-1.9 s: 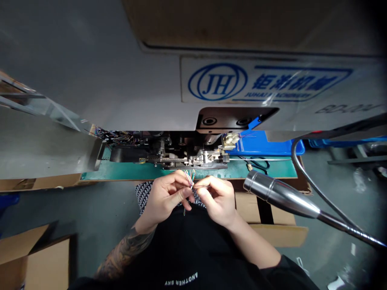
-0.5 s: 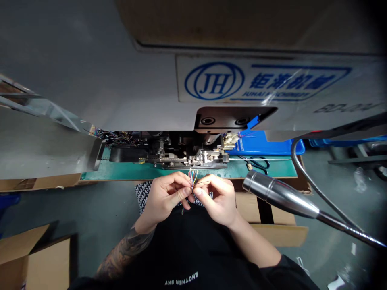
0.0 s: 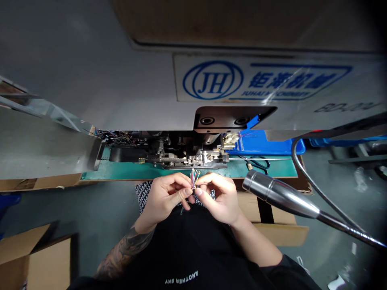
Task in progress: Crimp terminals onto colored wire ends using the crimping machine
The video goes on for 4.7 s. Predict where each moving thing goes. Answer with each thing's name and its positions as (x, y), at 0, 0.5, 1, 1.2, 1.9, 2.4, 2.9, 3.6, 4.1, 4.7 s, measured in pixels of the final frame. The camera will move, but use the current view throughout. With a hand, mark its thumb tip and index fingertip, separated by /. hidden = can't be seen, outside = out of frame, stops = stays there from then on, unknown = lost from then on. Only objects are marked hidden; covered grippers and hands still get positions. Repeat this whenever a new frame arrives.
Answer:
cable with multicolored wire ends: (193, 189) (193, 189) (193, 189) (192, 189) (191, 187) (192, 187) (192, 188) (177, 187) (172, 193) (177, 193)
dark teal-handled scissors: (255, 164) (255, 164) (255, 164) (255, 164) (255, 164) (255, 164) (255, 164) (256, 166) (233, 204) (214, 201)
left hand: (193, 189)/(191, 191) (194, 188)/(192, 190) (196, 191)/(191, 191) (195, 191)/(190, 191) (193, 192)/(191, 189) (192, 192)/(190, 189) (193, 191)/(192, 190) (185, 182)/(191, 185) (186, 186)/(193, 188) (189, 191)/(194, 196)
right hand: (195, 188)/(195, 189) (195, 188)/(196, 194) (194, 190)/(197, 195) (195, 189)/(195, 195) (196, 186)/(194, 194) (197, 187)/(195, 191) (194, 194)/(195, 176) (263, 170)/(259, 168) (235, 205)/(235, 197) (216, 213)/(213, 194)

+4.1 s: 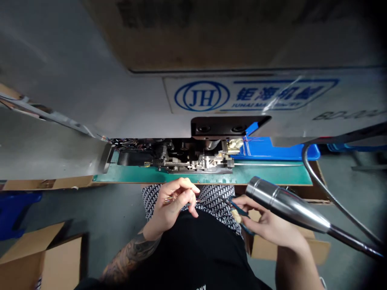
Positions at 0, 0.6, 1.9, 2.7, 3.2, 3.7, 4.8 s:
dark teal-handled scissors: (238, 212) (217, 208) stops
left hand: (189, 191)/(197, 193) (192, 196)/(197, 202) (193, 197)/(199, 201) (192, 197)/(197, 201) (192, 196)/(198, 200) (192, 196)/(198, 200) (193, 196)/(196, 204)
right hand: (241, 213)/(241, 205) (220, 220)/(217, 200) (220, 219)/(219, 200) (220, 217)/(217, 201) (222, 216)/(220, 198) (221, 218)/(218, 200) (221, 218)/(217, 203)

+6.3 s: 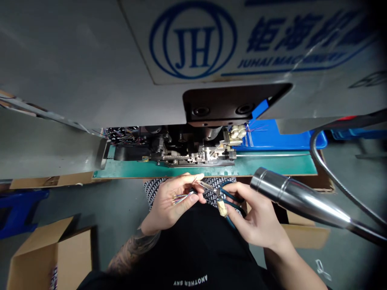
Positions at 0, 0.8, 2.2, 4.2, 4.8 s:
cable with multicolored wire ends: (186, 196) (187, 197) (178, 197) (202, 190) (201, 184)
dark teal-handled scissors: (222, 196) (221, 195) (216, 199) (264, 162) (264, 162)
left hand: (199, 198)/(203, 176) (200, 200)/(205, 187) (193, 189)/(198, 195) (202, 191)/(201, 166) (199, 186)/(197, 169)
right hand: (224, 203)/(220, 194) (223, 202)/(219, 193) (219, 210)/(218, 199) (224, 181)/(220, 182) (201, 174)/(200, 180)

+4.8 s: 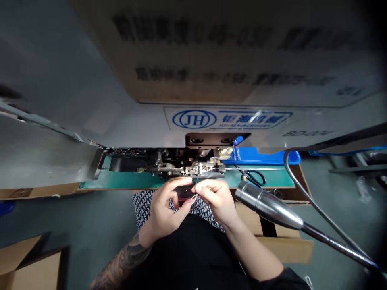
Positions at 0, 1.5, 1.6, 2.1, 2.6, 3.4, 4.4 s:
cable with multicolored wire ends: (193, 196) (191, 183) (191, 185) (192, 189) (194, 187) (198, 193) (196, 198)
left hand: (191, 198)/(190, 181) (189, 186)/(193, 187) (189, 188)/(192, 190) (187, 194)/(190, 197) (188, 194)/(192, 196) (194, 201)/(195, 205) (197, 204)/(194, 206)
right hand: (194, 185)/(192, 192) (193, 175)/(202, 191) (193, 179)/(195, 189) (195, 185)/(195, 193) (199, 191)/(194, 185) (201, 184)/(201, 188) (205, 187)/(202, 194)

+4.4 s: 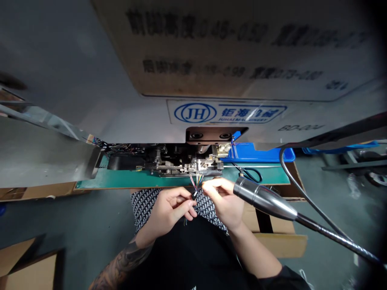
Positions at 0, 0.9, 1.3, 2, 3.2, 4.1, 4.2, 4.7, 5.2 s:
cable with multicolored wire ends: (195, 196) (192, 194) (192, 195) (194, 196) (175, 227) (193, 230) (194, 230) (192, 227) (193, 201)
left hand: (196, 201)/(193, 204) (191, 197)/(192, 199) (190, 197)/(192, 199) (190, 198)/(193, 204) (175, 222)/(185, 220) (184, 241)/(200, 251) (184, 240)/(200, 250) (184, 231)/(196, 241) (194, 205)/(192, 206)
right hand: (204, 184)/(201, 192) (196, 187)/(196, 193) (196, 195)/(195, 197) (193, 193)/(195, 197) (191, 198)/(190, 193) (196, 184)/(201, 198) (196, 185)/(202, 198) (199, 181)/(211, 195) (190, 197)/(194, 204)

